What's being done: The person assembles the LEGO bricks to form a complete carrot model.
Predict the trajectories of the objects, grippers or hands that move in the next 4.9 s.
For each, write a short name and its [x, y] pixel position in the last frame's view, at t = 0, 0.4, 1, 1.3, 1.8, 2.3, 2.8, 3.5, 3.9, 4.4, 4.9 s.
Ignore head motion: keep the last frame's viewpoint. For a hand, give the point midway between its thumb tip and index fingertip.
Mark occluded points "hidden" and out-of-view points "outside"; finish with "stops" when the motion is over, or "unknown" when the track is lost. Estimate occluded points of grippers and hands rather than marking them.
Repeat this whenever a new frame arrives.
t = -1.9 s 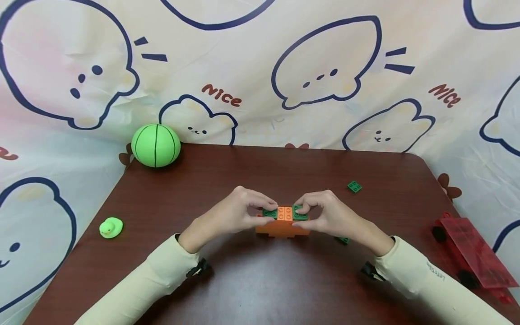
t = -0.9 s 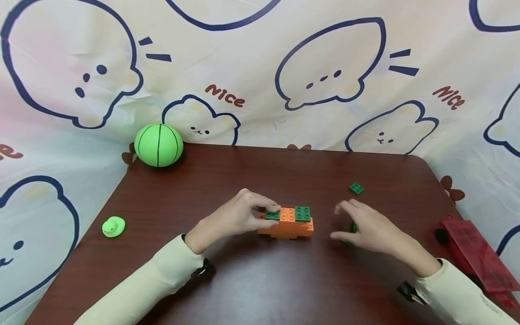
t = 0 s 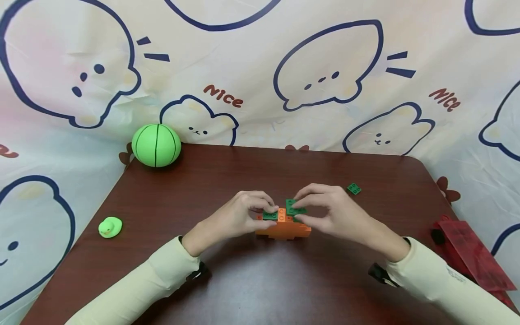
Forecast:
green square LEGO brick: hidden hidden hidden hidden hidden [357, 225] [321, 211] [308, 211] stops
left hand: [271, 221] [273, 214] [275, 218] [275, 218] [278, 218] [277, 218] [289, 217] stops
right hand: [290, 215] [282, 220] [285, 225] [286, 226] [303, 218] [345, 228] [312, 214] [302, 218] [304, 220] [305, 224] [344, 189]

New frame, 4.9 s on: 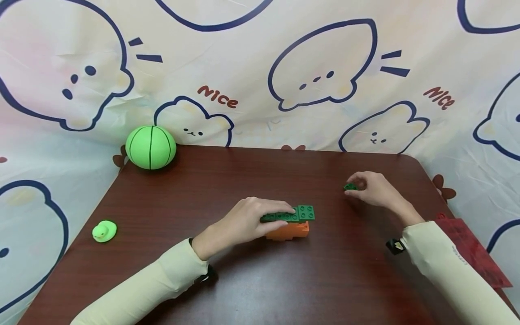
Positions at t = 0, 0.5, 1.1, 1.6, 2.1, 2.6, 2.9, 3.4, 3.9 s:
green square LEGO brick: [350, 187] [344, 189] [331, 189] [270, 205] [260, 211] [259, 212] stops
left hand: [286, 219] [286, 218] [266, 217] [260, 219] [256, 223] [258, 224] [256, 224] [264, 219] [267, 222]
right hand: [340, 188] [338, 190] [325, 191] [268, 213] [257, 219] [259, 222] [260, 222] [286, 220] [285, 224]

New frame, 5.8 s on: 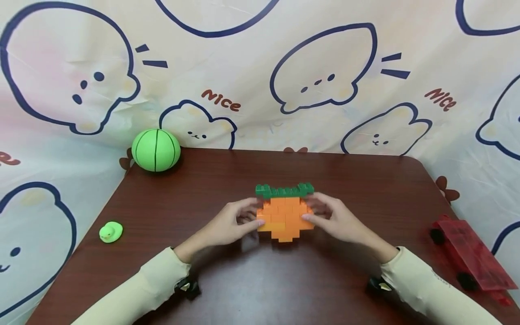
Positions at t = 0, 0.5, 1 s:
green square LEGO brick: [284, 191] [284, 180] [287, 183]
green square LEGO brick: [306, 188] [307, 176] [307, 180]
green square LEGO brick: [262, 189] [262, 176] [267, 180]

